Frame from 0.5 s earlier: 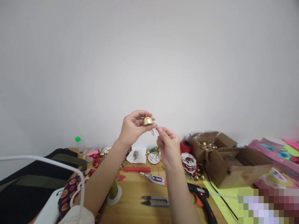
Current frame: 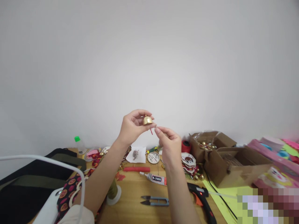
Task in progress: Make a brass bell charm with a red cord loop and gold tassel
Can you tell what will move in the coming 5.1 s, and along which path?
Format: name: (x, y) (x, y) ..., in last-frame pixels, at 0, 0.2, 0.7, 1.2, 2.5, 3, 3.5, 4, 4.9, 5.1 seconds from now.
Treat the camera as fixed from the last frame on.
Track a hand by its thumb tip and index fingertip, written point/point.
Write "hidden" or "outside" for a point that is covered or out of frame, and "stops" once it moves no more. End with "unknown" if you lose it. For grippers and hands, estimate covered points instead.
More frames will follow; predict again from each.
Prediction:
brass bell with red cord loop: (148, 121) (148, 121) (144, 119) (146, 121) (157, 107) (159, 104) stops
gold tassel: hidden hidden (163, 150) (161, 148) (180, 131) (182, 131) (183, 131) (184, 130) hidden hidden
left hand: (157, 128)/(150, 116) (158, 128)/(150, 117) (154, 125)/(147, 115) (155, 125)/(148, 115) (162, 115)/(165, 95) (162, 115)/(169, 90) (163, 114)/(170, 89) (164, 113)/(170, 88) stops
right hand: (155, 129)/(155, 130) (156, 128)/(155, 129) (160, 127)/(161, 128) (159, 127)/(160, 129) (167, 121)/(164, 121) (168, 116)/(165, 116) (170, 115)/(165, 115) (170, 115)/(166, 114) (168, 113)/(162, 113) (168, 113)/(162, 113)

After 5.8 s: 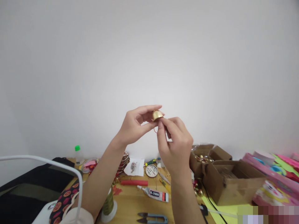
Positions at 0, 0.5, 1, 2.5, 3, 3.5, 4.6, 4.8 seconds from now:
brass bell with red cord loop: (157, 116) (156, 115) (155, 117) (148, 191) (142, 212) (151, 209) (139, 208) (138, 204)
gold tassel: hidden hidden (167, 132) outside outside (154, 197) (151, 198) (151, 203)
left hand: (160, 124)/(162, 108) (160, 124)/(161, 109) (159, 124)/(159, 111) (152, 200)/(150, 190) (147, 218)/(147, 206) (154, 212)/(151, 221) (148, 207)/(149, 215) (146, 204)/(147, 212)
right hand: (162, 125)/(156, 121) (163, 128)/(153, 121) (160, 126)/(160, 125) (177, 209)/(177, 215) outside (154, 199)/(155, 205) (151, 209)/(148, 198) (149, 207)/(147, 204)

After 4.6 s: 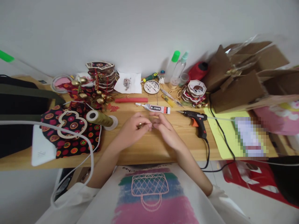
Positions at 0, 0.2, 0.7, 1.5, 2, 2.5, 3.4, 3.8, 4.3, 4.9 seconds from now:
brass bell with red cord loop: (141, 126) (138, 123) (137, 120) (130, 78) hidden hidden hidden hidden hidden hidden
gold tassel: (154, 118) (154, 122) (157, 121) (174, 119) hidden hidden hidden hidden hidden hidden
left hand: (151, 125)/(152, 130) (148, 122)/(150, 127) (146, 120)/(148, 120) (142, 84)/(133, 68) unknown
right hand: (154, 126)/(150, 117) (152, 124)/(149, 121) (151, 121)/(150, 122) (164, 104)/(160, 105) unknown

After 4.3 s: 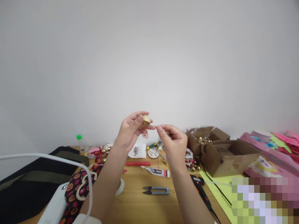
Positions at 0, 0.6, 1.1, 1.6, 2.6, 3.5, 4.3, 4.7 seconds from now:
brass bell with red cord loop: (146, 121) (149, 119) (149, 115) (152, 115) (154, 114) stops
gold tassel: (170, 135) (169, 138) (167, 136) (166, 135) (165, 134) (164, 133) (163, 131) (163, 130)
left hand: (144, 116)/(148, 115) (147, 118)/(150, 113) (147, 116)/(150, 105) (151, 117)/(152, 106) (154, 113)/(152, 107) stops
right hand: (158, 127)/(156, 130) (158, 129)/(155, 132) (156, 125)/(154, 126) (157, 124)/(153, 125) (157, 122)/(153, 124) (158, 122)/(153, 124) (157, 121)/(154, 121) (156, 122)/(156, 120)

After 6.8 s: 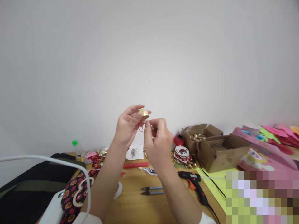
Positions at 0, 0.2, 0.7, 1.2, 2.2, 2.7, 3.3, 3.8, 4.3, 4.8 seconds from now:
brass bell with red cord loop: (143, 114) (144, 114) (145, 112) (147, 111) (150, 112) (151, 112) (152, 111) (155, 108) (160, 108) (159, 104)
gold tassel: (153, 129) (153, 130) (156, 131) (158, 130) (161, 130) (161, 131) (162, 130) (166, 129) (169, 129) (167, 126)
left hand: (142, 113)/(143, 108) (143, 112)/(143, 107) (144, 114)/(145, 104) (146, 112)/(148, 102) (150, 110)/(147, 105) (150, 110)/(148, 106) (152, 111)/(148, 106) (154, 109)/(151, 104) (159, 109)/(153, 101) (158, 101)/(148, 108)
right hand: (149, 123)/(148, 127) (148, 124)/(148, 128) (150, 125)/(149, 128) (151, 123)/(150, 127) (154, 122)/(152, 126) (154, 122)/(152, 127) (156, 122)/(153, 125) (159, 119)/(156, 121) (161, 119)/(159, 121) (160, 115)/(156, 119)

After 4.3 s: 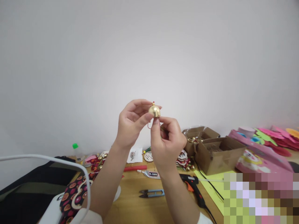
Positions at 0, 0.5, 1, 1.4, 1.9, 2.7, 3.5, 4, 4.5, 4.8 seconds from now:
brass bell with red cord loop: (155, 111) (154, 108) (155, 111) (154, 113) (154, 113) (154, 113) (153, 117) (154, 118) (156, 120) (158, 119)
left hand: (153, 113)/(150, 105) (153, 106)/(145, 112) (156, 106)/(149, 115) (154, 106)/(150, 115) (153, 107)/(151, 115) (156, 112)/(151, 120) (154, 111)/(150, 124) (154, 111)/(152, 123) (152, 115)/(153, 124) (152, 130)/(157, 124)
right hand: (156, 121)/(155, 123) (155, 118)/(153, 121) (154, 118)/(154, 122) (160, 120)/(156, 124) (157, 120)/(156, 124) (156, 119)/(156, 124) (158, 120)/(154, 124) (159, 115)/(155, 126) stops

